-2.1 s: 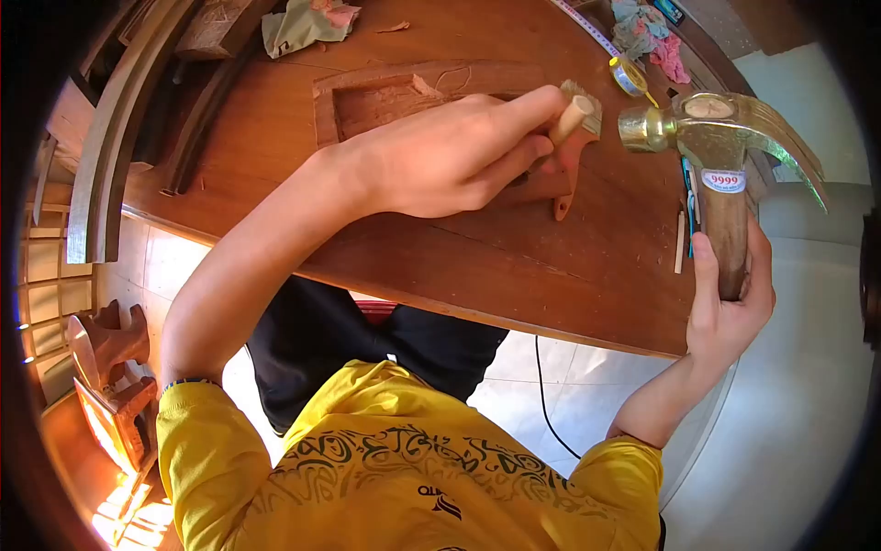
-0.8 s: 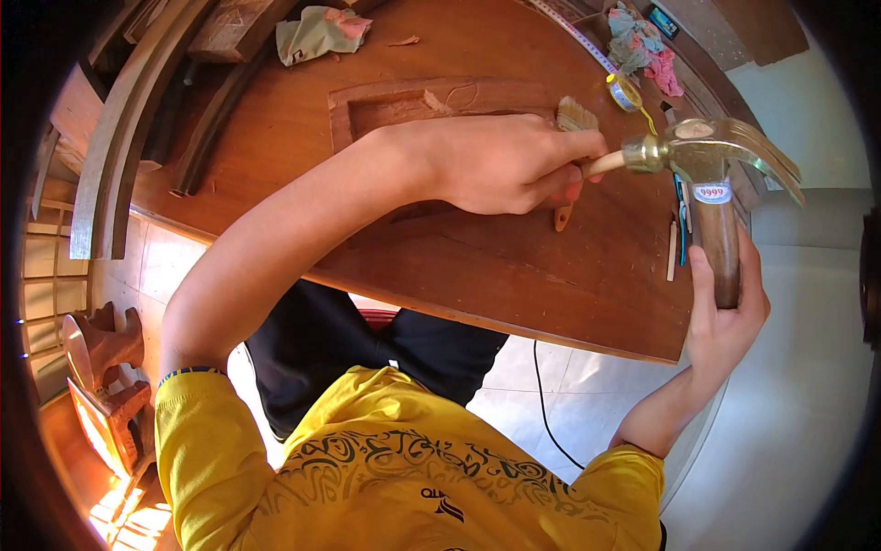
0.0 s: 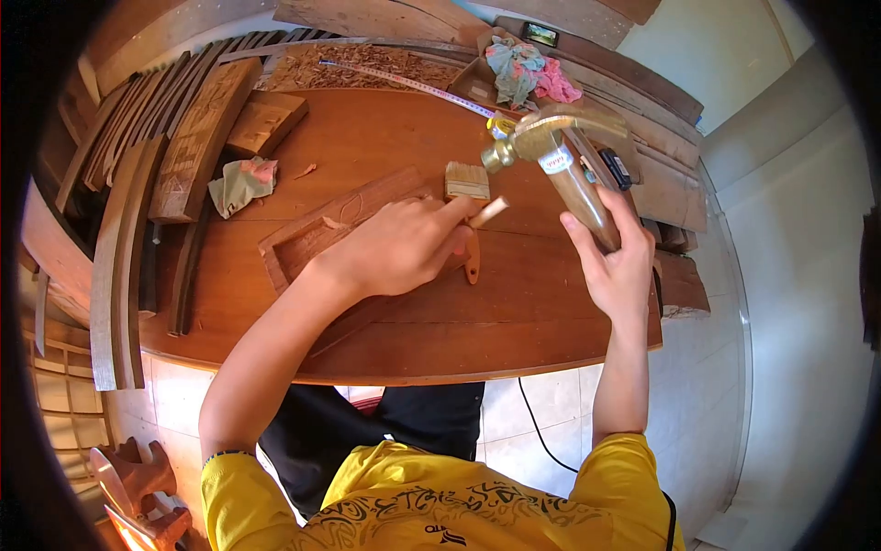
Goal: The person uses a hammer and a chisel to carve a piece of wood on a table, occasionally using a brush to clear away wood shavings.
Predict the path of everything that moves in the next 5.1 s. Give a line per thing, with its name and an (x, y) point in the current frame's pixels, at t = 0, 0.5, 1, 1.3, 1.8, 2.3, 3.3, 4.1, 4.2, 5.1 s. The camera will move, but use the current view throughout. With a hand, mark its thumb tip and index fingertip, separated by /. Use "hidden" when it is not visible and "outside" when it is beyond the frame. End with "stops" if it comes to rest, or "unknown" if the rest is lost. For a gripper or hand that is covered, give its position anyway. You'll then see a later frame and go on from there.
claw hammer with wooden handle: (567, 179) (528, 167) (518, 175) (513, 179) (509, 181) (508, 181) (502, 176) (499, 177) (500, 177) (501, 140)
chisel with pale wooden handle: (478, 219) (443, 264) (437, 272) (447, 275) (454, 272) (457, 267) (428, 212) (430, 214) (419, 208) (399, 201)
left hand: (464, 240)/(463, 224) (420, 279)/(429, 253) (416, 288)/(421, 265) (422, 290)/(430, 270) (432, 287)/(434, 266) (434, 279)/(435, 263) (427, 240)/(415, 225) (429, 238)/(415, 226) (424, 238)/(409, 229) (409, 225)/(392, 220)
right hand: (568, 216)/(589, 189) (524, 185)/(543, 163) unknown

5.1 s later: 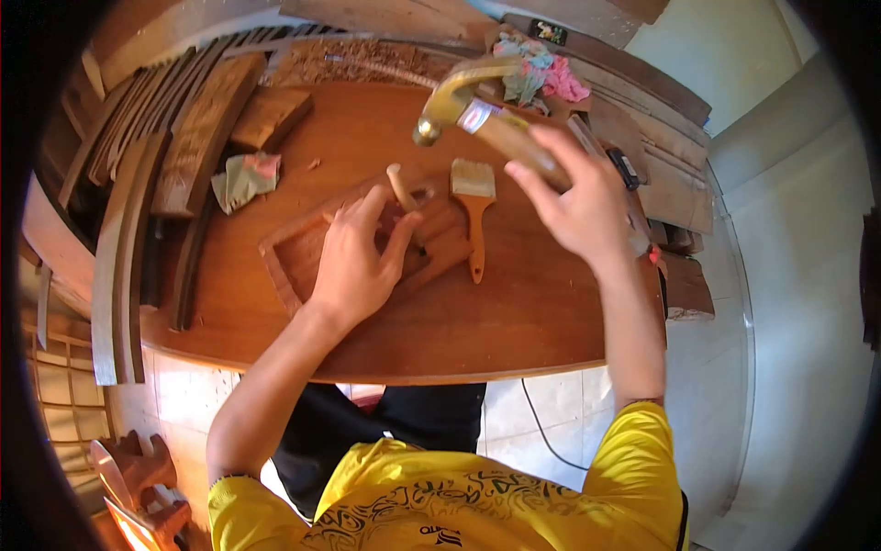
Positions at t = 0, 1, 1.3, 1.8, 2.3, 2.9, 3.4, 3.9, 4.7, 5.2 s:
claw hammer with wooden handle: (509, 138) (492, 178) (491, 179) (497, 180) (497, 181) (494, 183) (503, 176) (544, 158) (589, 218) (577, 226)
chisel with pale wooden handle: (405, 198) (322, 252) (338, 283) (314, 261) (318, 252) (363, 238) (425, 236) (445, 241) (429, 252) (431, 256)
left hand: (415, 222)/(397, 218) (331, 278)/(318, 263) (331, 305)/(323, 291) (331, 290)/(317, 269) (327, 283)/(319, 258) (352, 262)/(366, 225) (409, 256)/(419, 252) (435, 248)/(439, 245) (425, 257)/(433, 249) (426, 260)/(435, 252)
right hand: (514, 169)/(532, 130) (501, 201)/(511, 173) (499, 202)/(507, 173) (502, 203)/(507, 175) (502, 202)/(507, 174) (503, 204)/(507, 176) (510, 202)/(513, 173) (542, 182)/(555, 157) (586, 251)/(591, 222) (577, 259)/(583, 231)

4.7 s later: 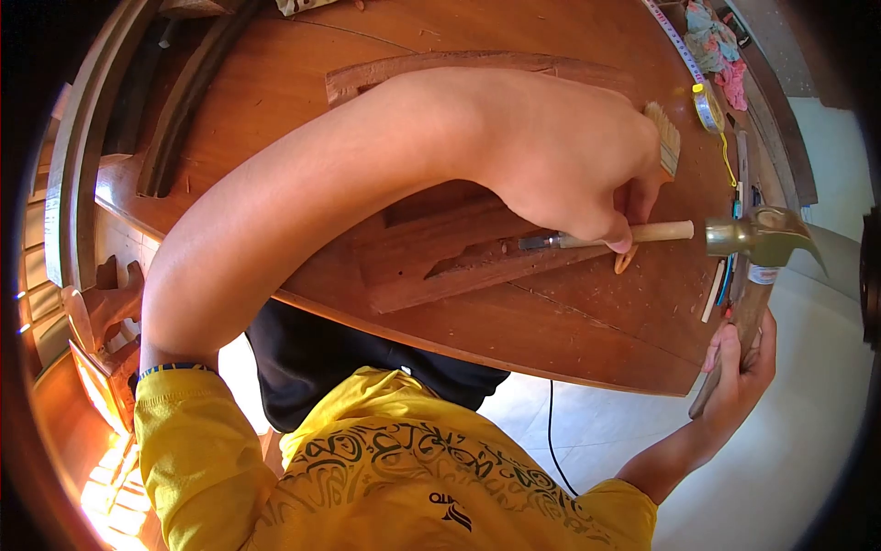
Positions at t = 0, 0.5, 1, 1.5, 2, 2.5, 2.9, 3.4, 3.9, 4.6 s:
claw hammer with wooden handle: (753, 293) (737, 288) (752, 292) (725, 310) (733, 321) (725, 319) (726, 320) (723, 328) (709, 328) (725, 331)
chisel with pale wooden handle: (619, 236) (617, 242) (617, 250) (640, 239) (621, 243) (615, 249) (635, 263) (614, 243) (614, 236) (611, 235)
left hand: (619, 248)/(617, 226) (617, 252)/(618, 233) (609, 243)/(613, 229) (632, 251)/(645, 222) (645, 263)/(645, 240) (640, 260)/(642, 239) (632, 272)/(627, 246) (638, 253)/(643, 232) (644, 250)/(666, 228) (643, 237)/(666, 214)
right hand: (732, 324)/(749, 294) (719, 323)/(735, 293) (725, 322)/(735, 292) (723, 337)/(745, 280) (724, 347)/(753, 295) (713, 345)/(748, 297) (715, 349)/(746, 301) (710, 349)/(745, 309) (693, 350)/(732, 298) (708, 354)/(747, 303)

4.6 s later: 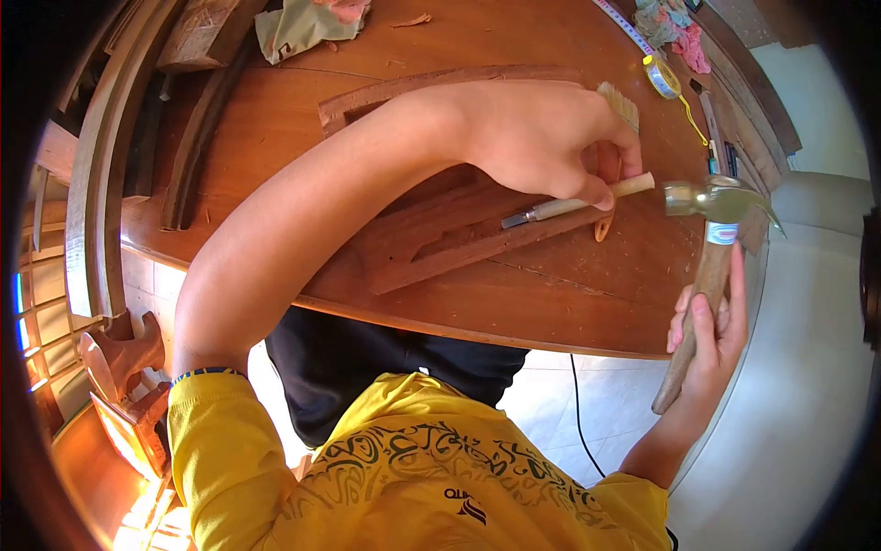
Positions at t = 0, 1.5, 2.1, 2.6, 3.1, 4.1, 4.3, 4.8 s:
claw hammer with wooden handle: (712, 271) (711, 270) (680, 289) (680, 295) (689, 296) (668, 285) stops
chisel with pale wooden handle: (578, 201) (569, 220) (569, 226) (564, 226) (557, 226) (557, 219) stops
left hand: (605, 195)/(624, 173) (595, 221)/(610, 205) (589, 235)/(610, 215) (584, 232)/(605, 214) (580, 238)/(596, 216) (593, 223)/(598, 200) (598, 223)/(603, 199) (596, 222)/(617, 196)
right hand: (700, 295)/(728, 242) (700, 293)/(728, 244) (662, 313)/(692, 259) (667, 319)/(699, 268) (680, 313)/(710, 270) (648, 310)/(684, 255) (649, 309)/(687, 253) unknown

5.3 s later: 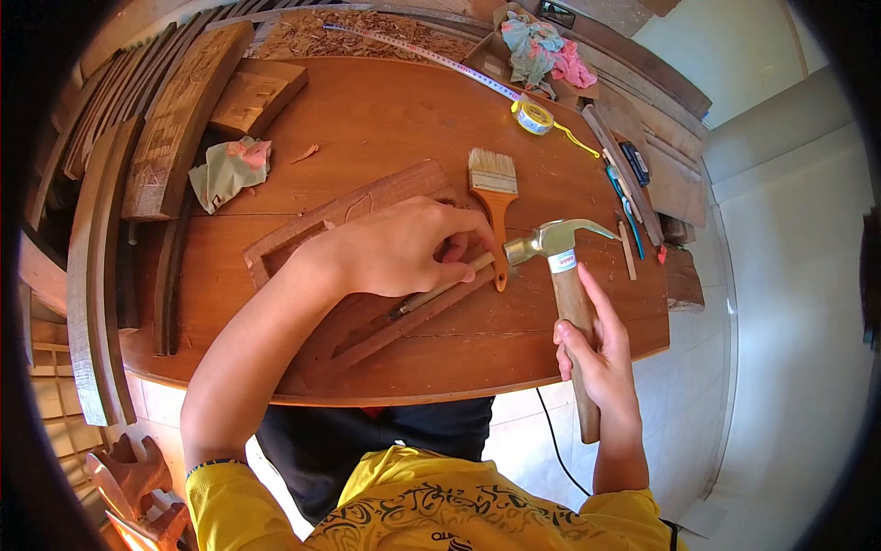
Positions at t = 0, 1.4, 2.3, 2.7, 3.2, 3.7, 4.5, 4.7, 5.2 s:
claw hammer with wooden handle: (570, 299) (588, 292) (558, 302) (590, 295) (557, 299) (587, 292) (572, 289) (571, 291) (570, 305)
chisel with pale wooden handle: (445, 284) (443, 283) (432, 293) (430, 294) (427, 295) (425, 302) (434, 287) (432, 292) (431, 306)
left hand: (470, 278)/(483, 248) (477, 264)/(465, 252) (472, 277)/(461, 263) (464, 279)/(453, 262) (462, 283)/(445, 263) (460, 293)/(450, 270) (468, 277)/(459, 264) (469, 280)/(455, 266) (467, 302)/(454, 287)
right hand: (560, 328)/(579, 267) (578, 318)/(597, 259) (552, 329)/(570, 270) (582, 312)/(604, 261) (553, 325)/(565, 263) (577, 311)/(604, 256) (565, 314)/(581, 253) (564, 317)/(581, 256) (562, 325)/(585, 266)

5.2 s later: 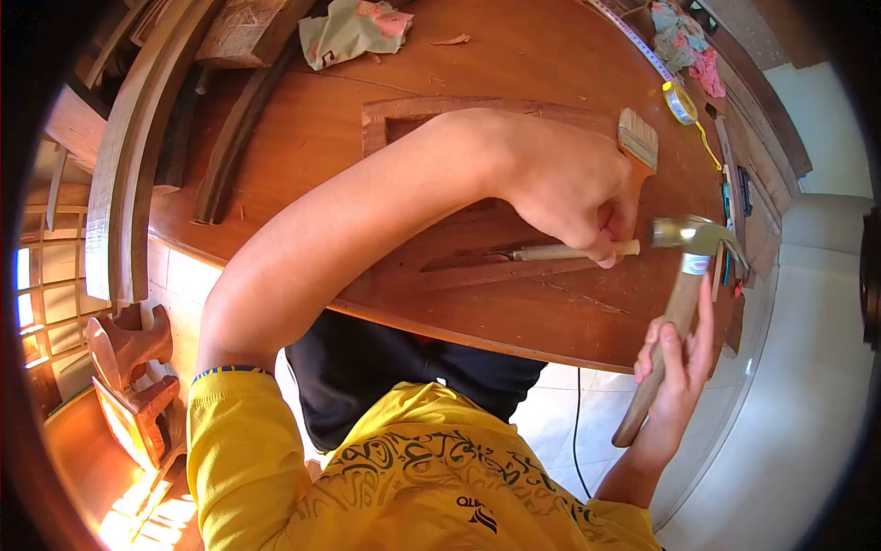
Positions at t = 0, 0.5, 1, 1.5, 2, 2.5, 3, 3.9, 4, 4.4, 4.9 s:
claw hammer with wooden handle: (681, 304) (673, 313) (676, 318) (668, 318) (659, 312) (672, 306) (679, 302) (701, 186) (696, 188) (691, 195) (684, 196)
chisel with pale wooden handle: (567, 252) (559, 254) (557, 253) (553, 247) (548, 248) (545, 245) (540, 244) (586, 104) (527, 180) (486, 276) (487, 280)
left hand: (613, 263)/(596, 241) (600, 270)/(581, 241) (590, 266)/(574, 235) (586, 256)/(568, 225) (589, 261)/(577, 225) (587, 253)/(576, 221) (589, 248)/(573, 214) (591, 137)/(570, 156) (530, 216)/(515, 204) (477, 286)/(496, 267) (476, 288)/(501, 267)
right hand: (672, 322)/(704, 273) (658, 334)/(697, 287) (657, 337)/(696, 292) (653, 341)/(692, 292) (655, 335)/(683, 281) (663, 326)/(697, 275) (663, 319)/(697, 276) (707, 172)/(711, 136) (705, 179)/(705, 142) (700, 187)/(698, 146) (690, 185)/(688, 145)

